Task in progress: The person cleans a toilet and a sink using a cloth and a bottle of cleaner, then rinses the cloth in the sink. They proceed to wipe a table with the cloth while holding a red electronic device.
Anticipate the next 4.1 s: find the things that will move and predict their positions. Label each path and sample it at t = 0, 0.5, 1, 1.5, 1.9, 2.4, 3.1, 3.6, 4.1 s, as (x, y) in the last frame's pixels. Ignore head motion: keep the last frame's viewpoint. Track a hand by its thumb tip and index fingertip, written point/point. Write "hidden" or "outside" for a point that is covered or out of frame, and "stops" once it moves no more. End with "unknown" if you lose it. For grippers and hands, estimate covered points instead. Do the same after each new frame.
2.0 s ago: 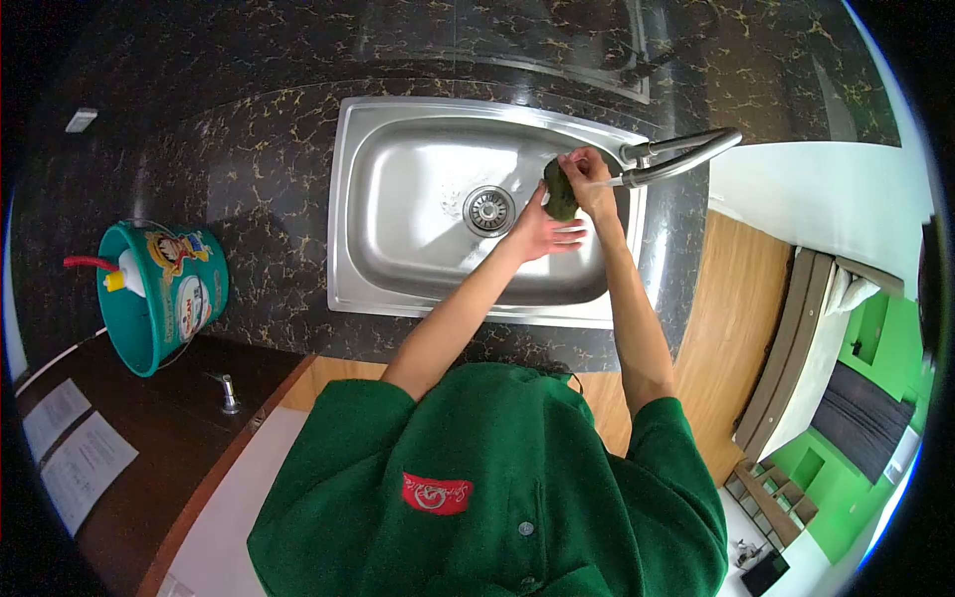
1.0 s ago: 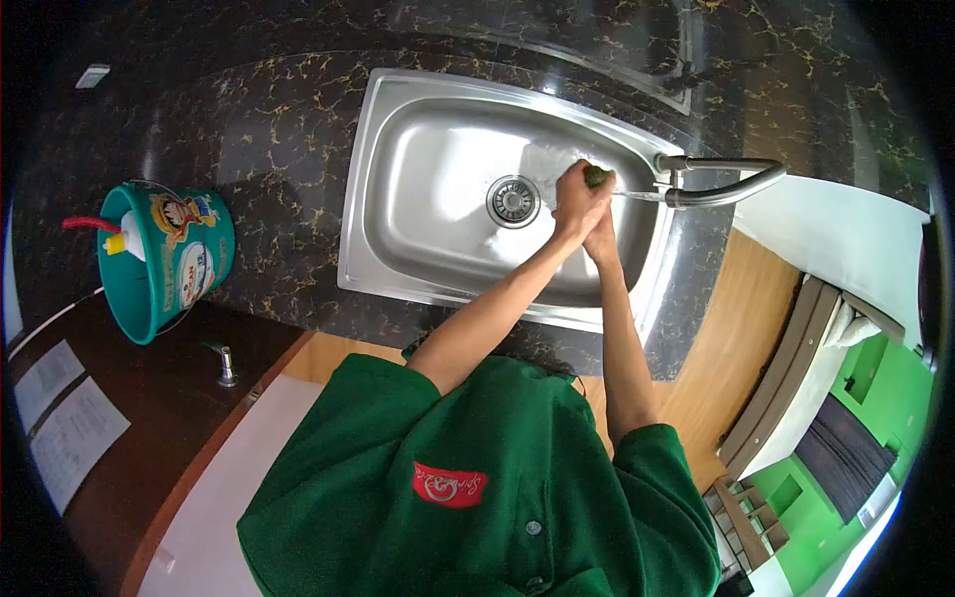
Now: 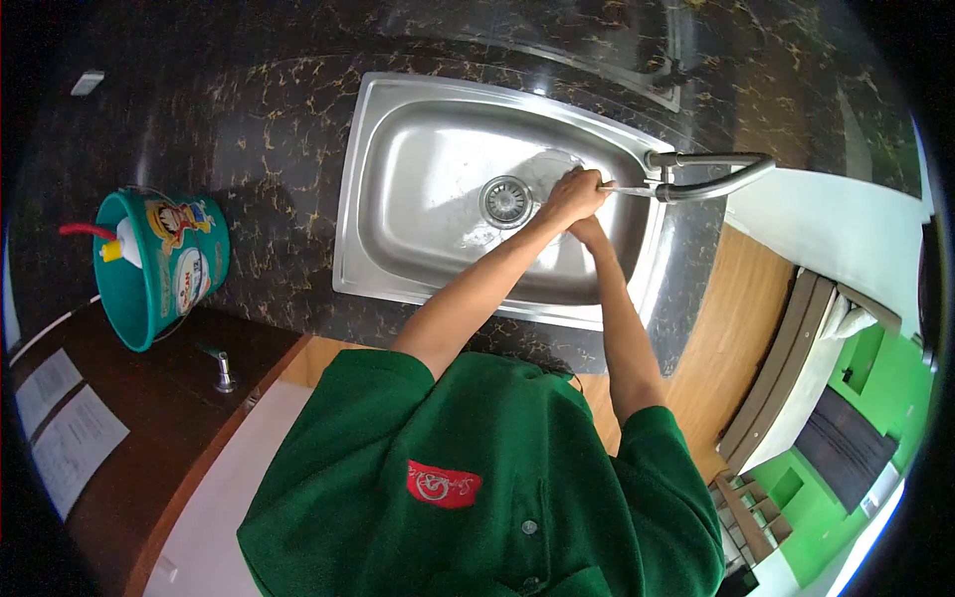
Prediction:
olive green cloth: (585, 187) (595, 183) (608, 216) (616, 213) (620, 195) (616, 193) (618, 218) (629, 227) (576, 139)
left hand: (610, 184)/(593, 183) (601, 180)/(606, 165) (601, 171)/(610, 157) (641, 181)/(623, 163) (629, 178)/(625, 177) (619, 177)/(608, 170) (637, 166)/(633, 168) (611, 183)/(603, 170) (644, 151)/(636, 123)
right hand: (552, 210)/(559, 193) (599, 192)/(604, 158) (648, 194)/(638, 170) (628, 206)/(643, 171) (598, 208)/(601, 194) (606, 221)/(613, 198) (634, 193)/(635, 177) (651, 199)/(671, 161) (589, 186)/(583, 166)

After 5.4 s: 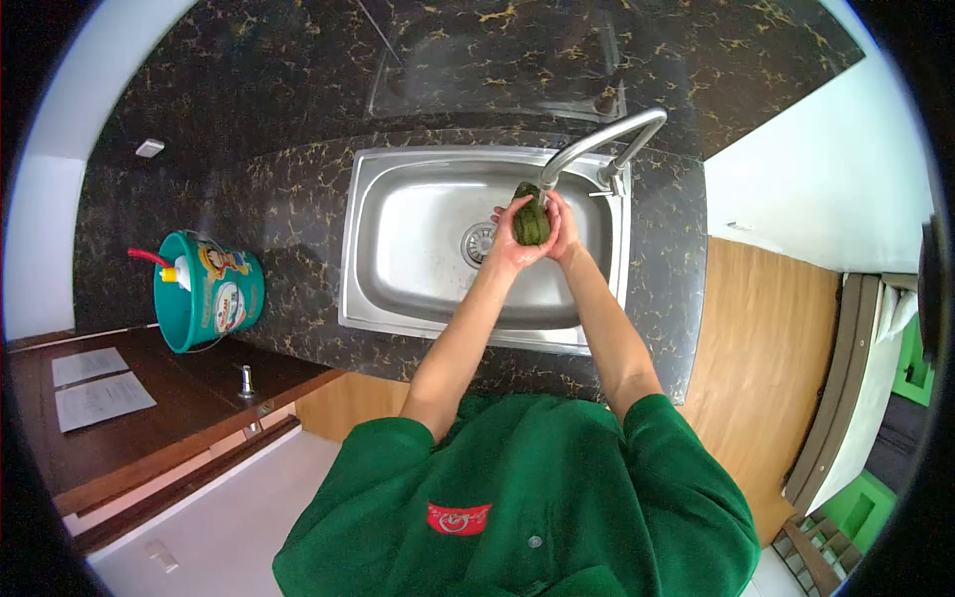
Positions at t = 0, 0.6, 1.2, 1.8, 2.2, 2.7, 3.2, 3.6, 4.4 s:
olive green cloth: (530, 218) (510, 249) (519, 229) (520, 210) (517, 205) (546, 196) (532, 197) (549, 204) (517, 203)
left hand: (530, 195)/(543, 198) (532, 262)/(525, 273) (528, 216)/(531, 223) (513, 187)/(518, 189) (520, 181)/(528, 179) (541, 174)/(547, 175) (531, 172)/(537, 175) (539, 179)/(546, 183) (504, 182)/(511, 186)
right hand: (546, 187)/(518, 201) (481, 243)/(491, 247) (521, 201)/(529, 196) (527, 202)/(520, 198) (564, 187)/(549, 181) (594, 243)/(582, 239) (583, 245)/(571, 237) (565, 218)/(547, 213) (520, 171)/(517, 182)

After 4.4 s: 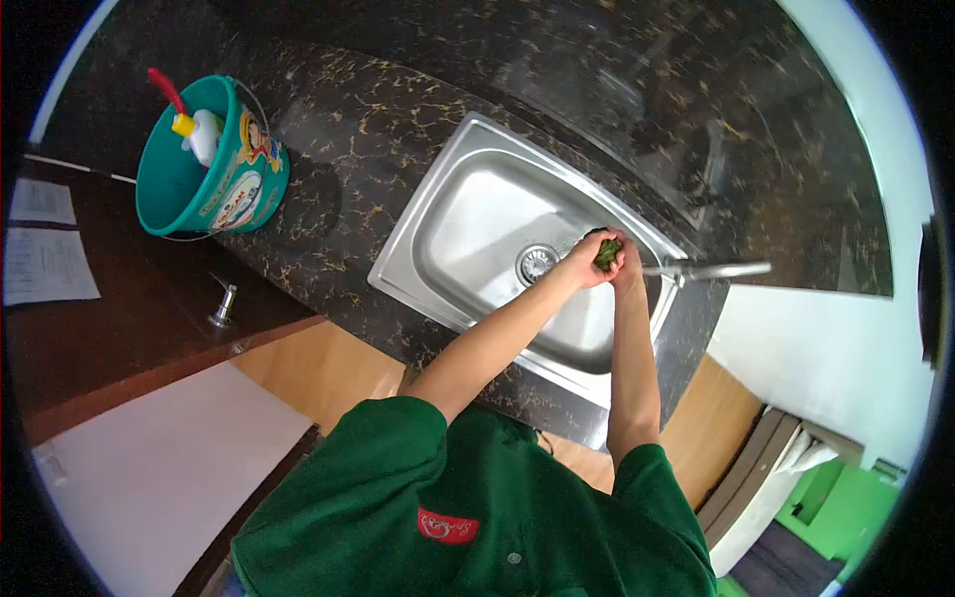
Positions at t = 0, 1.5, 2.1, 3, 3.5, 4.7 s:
olive green cloth: (606, 252) (594, 361) (612, 261) (602, 296) (558, 282) (539, 292)
left hand: (613, 232)/(617, 239) (595, 345)/(604, 342) (608, 242)/(619, 245) (612, 275)/(614, 280) (576, 309)/(567, 287) (549, 311)/(542, 311)
right hand: (614, 224)/(609, 233) (580, 349)/(583, 346) (651, 289)/(649, 276) (598, 285)/(600, 271) (563, 282)/(552, 261) (669, 284)/(675, 279)

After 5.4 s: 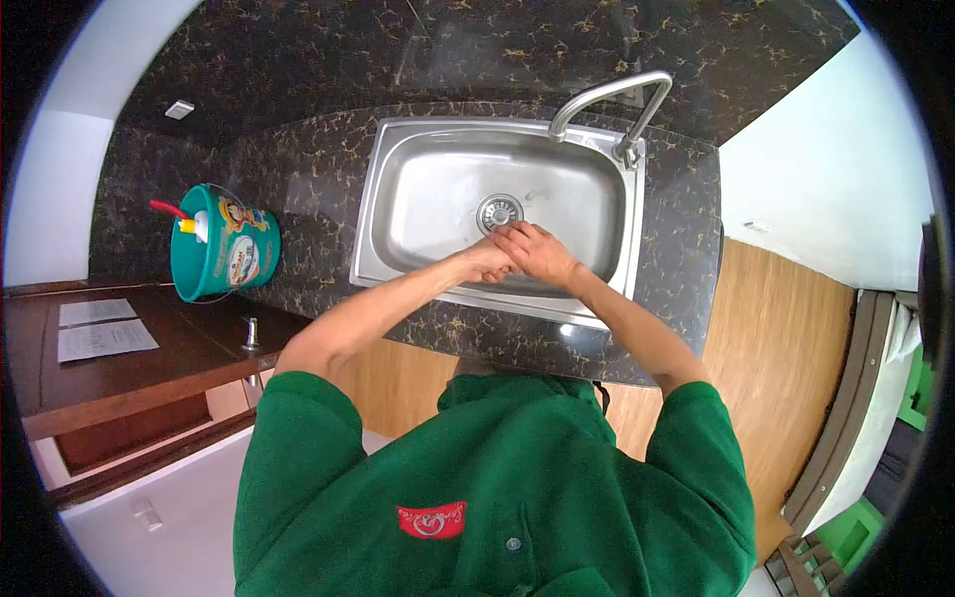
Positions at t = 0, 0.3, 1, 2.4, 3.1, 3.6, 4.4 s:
olive green cloth: (504, 257) (516, 253) (522, 246) (405, 256) (304, 288) (275, 265) (237, 272)
left hand: (520, 261)/(517, 262) (524, 270)/(517, 263) (513, 252)/(509, 246) (422, 267)/(409, 251) (295, 296)/(294, 288) (239, 251)/(243, 254) (210, 261)/(200, 265)
right hand: (513, 259)/(492, 236) (520, 248)/(513, 235) (521, 250)/(528, 248) (500, 265)/(502, 261) (322, 290)/(324, 281) (327, 276)/(329, 273) (260, 240)/(265, 232)

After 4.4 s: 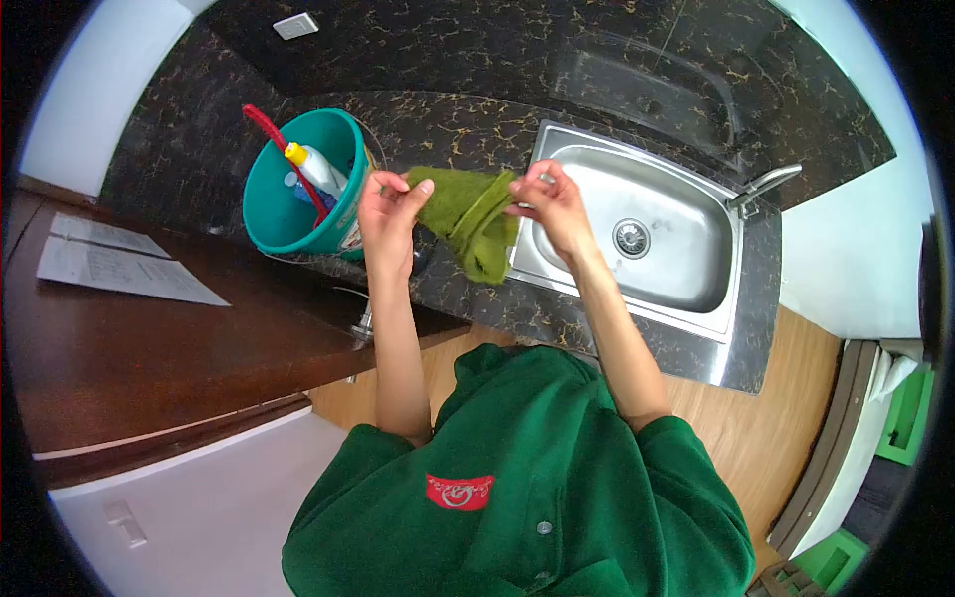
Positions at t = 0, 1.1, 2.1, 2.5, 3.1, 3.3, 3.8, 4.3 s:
olive green cloth: (467, 216) (498, 202) (636, 305) (748, 305) (776, 301) (764, 218) (758, 255) (749, 275)
left hand: (428, 187)/(402, 189) (538, 213)/(534, 186) (645, 346)/(666, 324) (753, 338)/(767, 323) (776, 323)/(789, 307) (774, 235)/(780, 217) (767, 270)/(766, 242) (751, 287)/(756, 269)
right hand: (515, 187)/(526, 180) (590, 301)/(593, 285) (670, 380)/(683, 364) (707, 429)/(719, 417) (762, 434)/(768, 425) (749, 445)/(755, 436) (763, 424)/(768, 413) (753, 425)/(757, 414)

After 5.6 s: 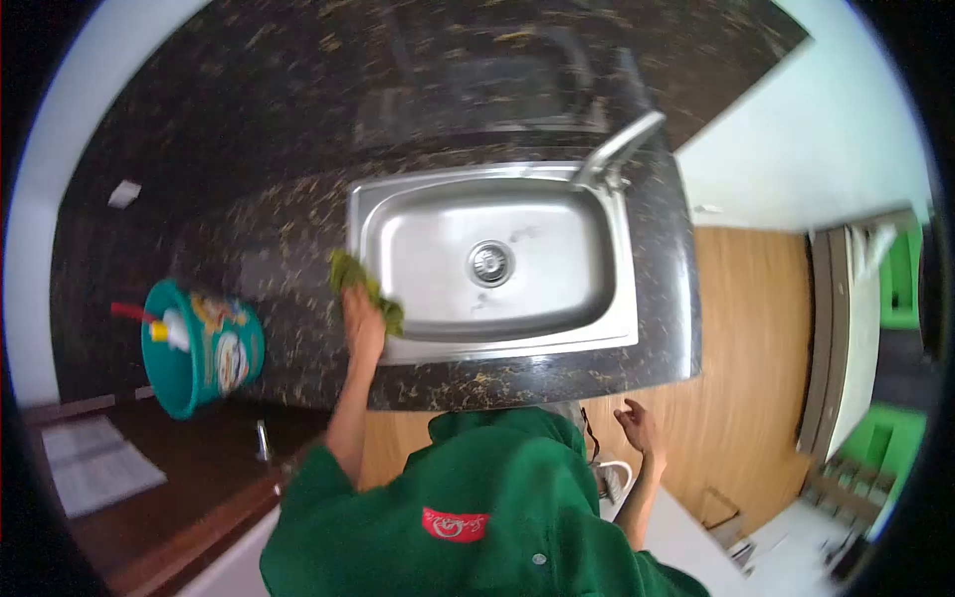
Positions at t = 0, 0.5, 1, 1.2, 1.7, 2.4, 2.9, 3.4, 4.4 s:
olive green cloth: (364, 290) (611, 282) (605, 147) (640, 121) (548, 292) (533, 189) (370, 285) (585, 270) (534, 298)
left hand: (371, 310)/(357, 285) (607, 308)/(599, 272) (530, 378)/(525, 363) (512, 416)/(510, 406) (551, 390)/(548, 379) (402, 420)/(403, 412) (383, 424)/(386, 416) (438, 413)/(438, 405) (489, 311)/(485, 302)
right hand: (617, 414)/(629, 402) (601, 307)/(605, 275) (611, 148)/(618, 139) (641, 127)/(647, 106) (565, 297)/(542, 288) (509, 183)/(527, 189) (364, 316)/(365, 304) (581, 292)/(595, 268) (561, 318)/(540, 297)

